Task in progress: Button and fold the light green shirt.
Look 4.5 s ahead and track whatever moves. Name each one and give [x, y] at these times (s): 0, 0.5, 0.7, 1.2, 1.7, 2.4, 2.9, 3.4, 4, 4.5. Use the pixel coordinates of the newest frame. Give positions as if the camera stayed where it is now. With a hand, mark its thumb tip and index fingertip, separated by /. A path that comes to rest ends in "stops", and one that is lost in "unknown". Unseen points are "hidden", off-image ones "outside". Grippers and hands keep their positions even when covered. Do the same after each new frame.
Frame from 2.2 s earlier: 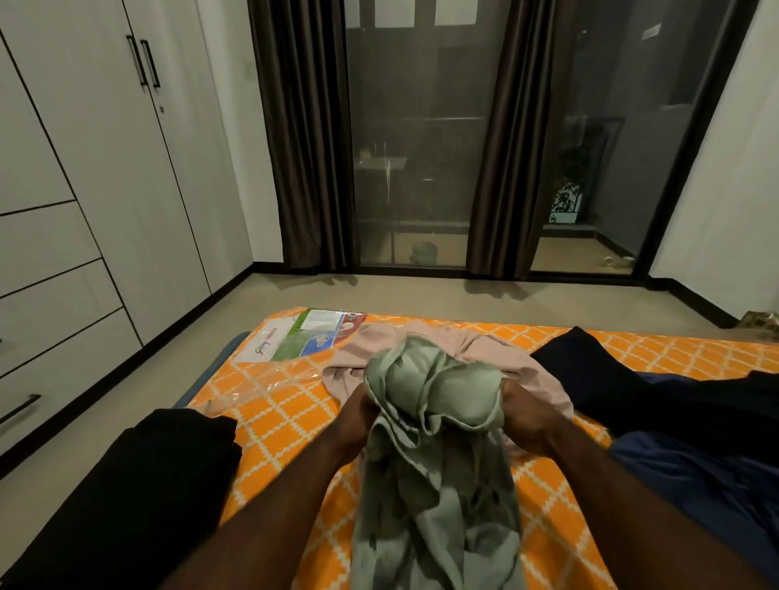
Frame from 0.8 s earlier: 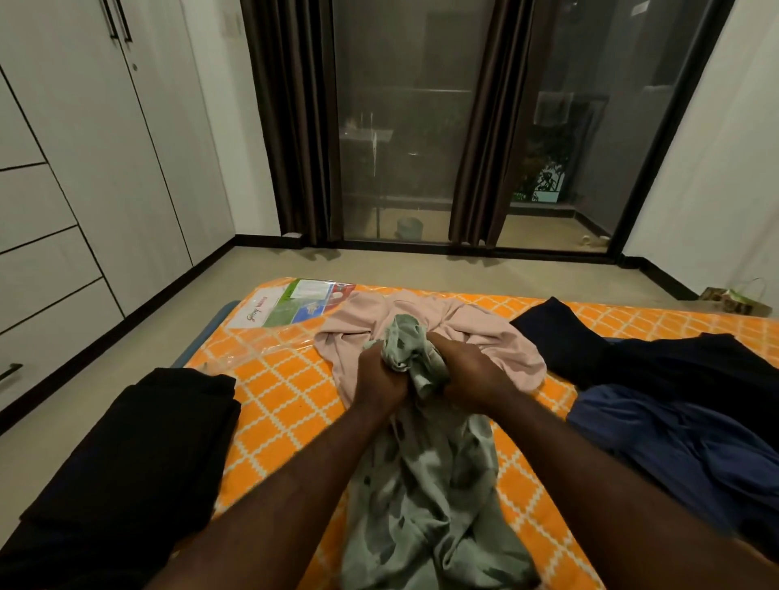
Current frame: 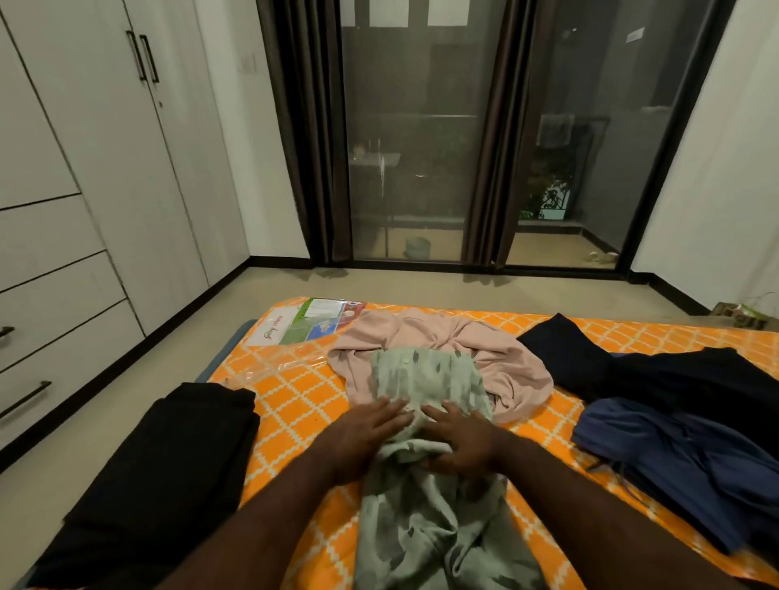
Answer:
light green patterned shirt: [431, 468] [431, 495] [433, 503] [430, 466] [420, 372] [423, 386] [413, 395] [415, 414] stops
left hand: [384, 465]/[411, 415] [371, 535]/[416, 468] [371, 538]/[420, 489] [396, 500]/[405, 487] [387, 338]/[384, 339] [385, 356]/[359, 365] [378, 362]/[378, 372] [386, 387]/[372, 398] [379, 394]/[388, 404] [376, 377]/[385, 386]
right hand: [426, 465]/[410, 419] [514, 519]/[440, 461] [529, 547]/[443, 477] [463, 493]/[440, 464] [453, 353]/[453, 349] [451, 365]/[476, 372] [437, 376]/[453, 377] [433, 388]/[454, 397] [438, 400]/[439, 408] [422, 404]/[430, 425]

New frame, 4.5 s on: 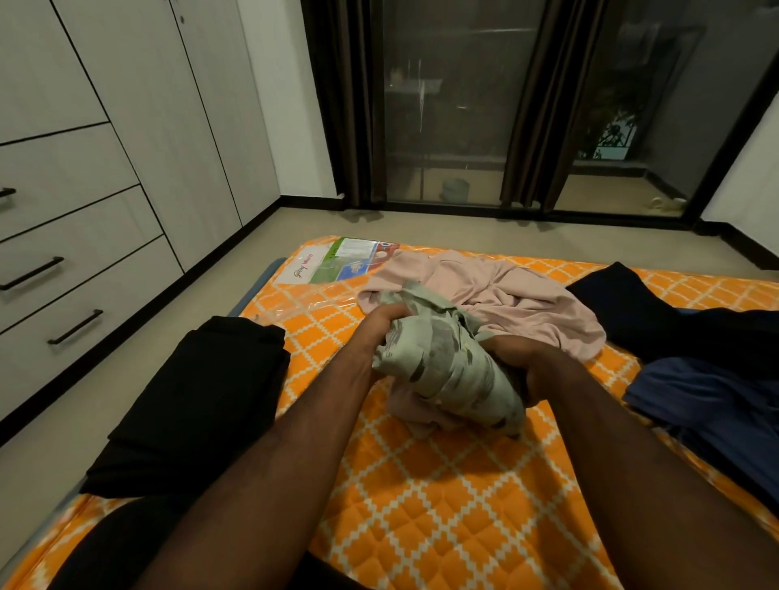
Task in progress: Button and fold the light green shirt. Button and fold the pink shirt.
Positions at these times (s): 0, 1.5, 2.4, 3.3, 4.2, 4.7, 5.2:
light green patterned shirt: [448, 359] [300, 298] [290, 304] stops
pink button-up shirt: [487, 302] [487, 302] [468, 319] [465, 321] [453, 341] [452, 354] [453, 366]
left hand: [412, 320]/[422, 330] [278, 279]/[265, 278] [432, 382]/[406, 357] [451, 372]/[454, 344] [439, 377]/[417, 360] [446, 389]/[461, 395] [394, 365]/[379, 354]
right hand: [461, 351]/[467, 373] [327, 298]/[337, 293] [423, 385]/[445, 378] [480, 387]/[481, 372] [467, 425]/[462, 422] [481, 442]/[475, 440] [566, 376]/[548, 363]

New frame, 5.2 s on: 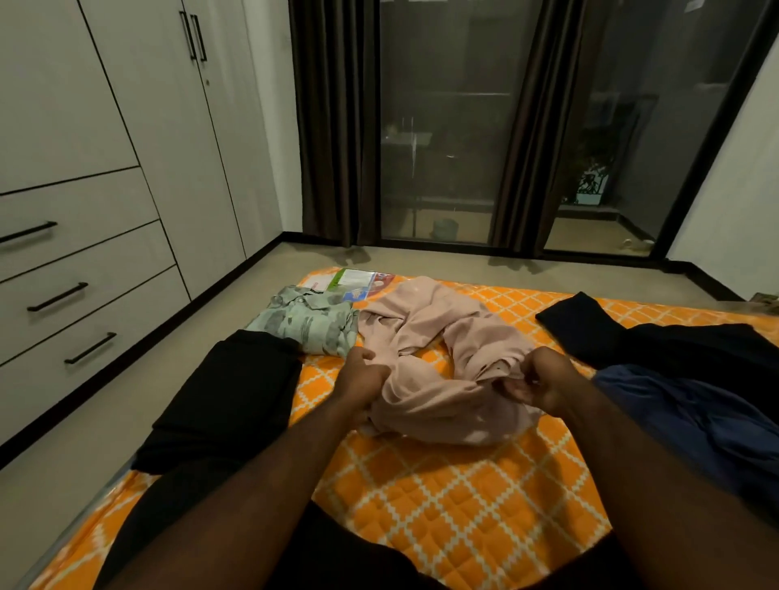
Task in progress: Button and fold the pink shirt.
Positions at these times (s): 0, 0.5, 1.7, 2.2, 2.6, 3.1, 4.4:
pink button-up shirt: [441, 377] [437, 368] [423, 358] [407, 361] [416, 355] [433, 357] [411, 372]
left hand: [392, 365]/[379, 358] [443, 412]/[435, 384] [388, 352]/[358, 331] [444, 371]/[440, 356] [366, 329]/[401, 336] [368, 321]/[372, 323] [415, 354]/[412, 350]
right hand: [527, 374]/[514, 364] [485, 367]/[490, 354] [468, 315]/[460, 319] [430, 339]/[417, 325] [471, 365]/[464, 376] [505, 335]/[494, 318] [409, 401]/[398, 379]

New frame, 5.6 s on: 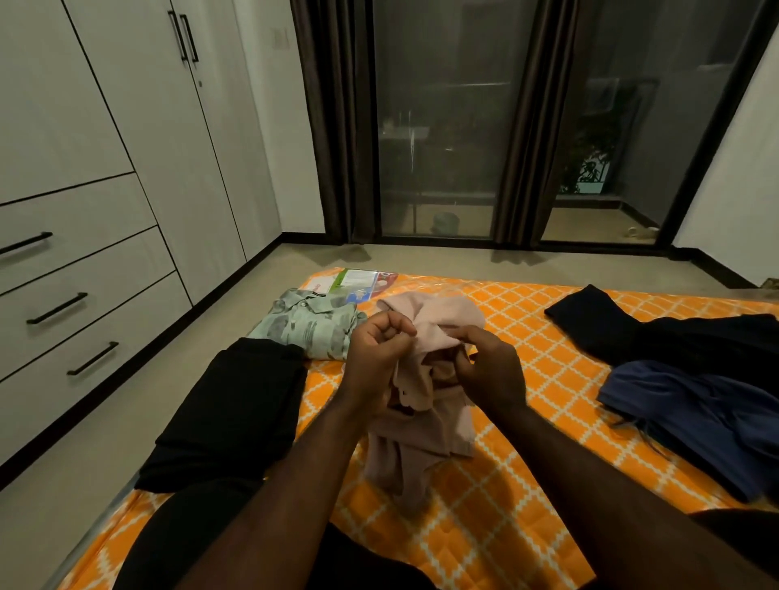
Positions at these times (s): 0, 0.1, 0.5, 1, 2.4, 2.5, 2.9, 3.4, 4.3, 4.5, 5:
pink button-up shirt: [420, 389] [420, 388] [410, 386] [422, 400] [418, 405] [420, 406] [422, 410] [418, 416] [406, 414] stops
left hand: [413, 339]/[417, 334] [410, 342]/[417, 335] [351, 303]/[351, 299] [355, 380]/[363, 377] [377, 363]/[396, 350] [391, 372]/[407, 360] [409, 372]/[393, 378] [429, 391]/[424, 382] [408, 366]/[409, 369] stops
right hand: [458, 349]/[450, 334] [460, 345]/[455, 335] [493, 322]/[489, 313] [518, 291]/[528, 297] [473, 361]/[470, 350] [489, 374]/[485, 355] [474, 361]/[482, 352] [459, 367]/[464, 354] [430, 359]/[436, 361] [427, 365]/[433, 363] [421, 364]/[431, 358]

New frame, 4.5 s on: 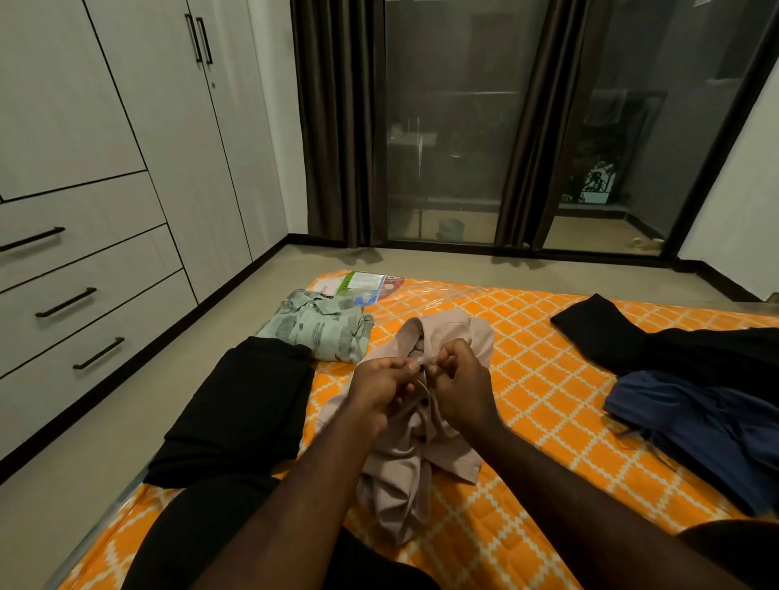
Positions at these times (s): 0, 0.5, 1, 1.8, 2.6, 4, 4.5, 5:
left hand: [419, 368]/[421, 368] [419, 367]/[419, 368] [420, 367]/[423, 370] [423, 363]/[425, 366] [419, 362]/[418, 371] [420, 351]/[434, 349] [418, 382]/[418, 380] [409, 387]/[403, 366]
right hand: [436, 369]/[442, 367] [430, 367]/[440, 361] [422, 373]/[441, 362] [427, 367]/[444, 363] [429, 367]/[439, 363] [430, 365]/[450, 353] [445, 346]/[449, 342] [447, 370]/[451, 358]

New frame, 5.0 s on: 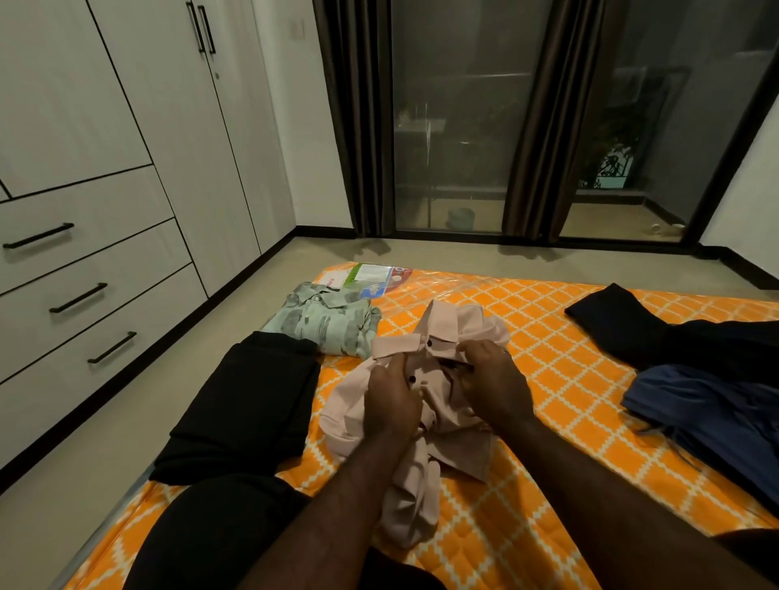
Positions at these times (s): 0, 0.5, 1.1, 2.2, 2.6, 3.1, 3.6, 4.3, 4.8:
left hand: [416, 383]/[410, 361] [420, 378]/[428, 368] [426, 367]/[429, 362] [420, 363]/[424, 355] [435, 372]/[430, 356] [429, 369]/[436, 374] [428, 364]/[436, 361] [431, 355]/[417, 360] [427, 358]/[438, 368]
right hand: [456, 365]/[460, 352] [477, 374]/[468, 358] [436, 366]/[450, 376] [434, 369]/[433, 364] [445, 369]/[454, 354] [443, 364]/[457, 350] [439, 360]/[447, 347] [442, 362]/[450, 359] [435, 364]/[432, 360]

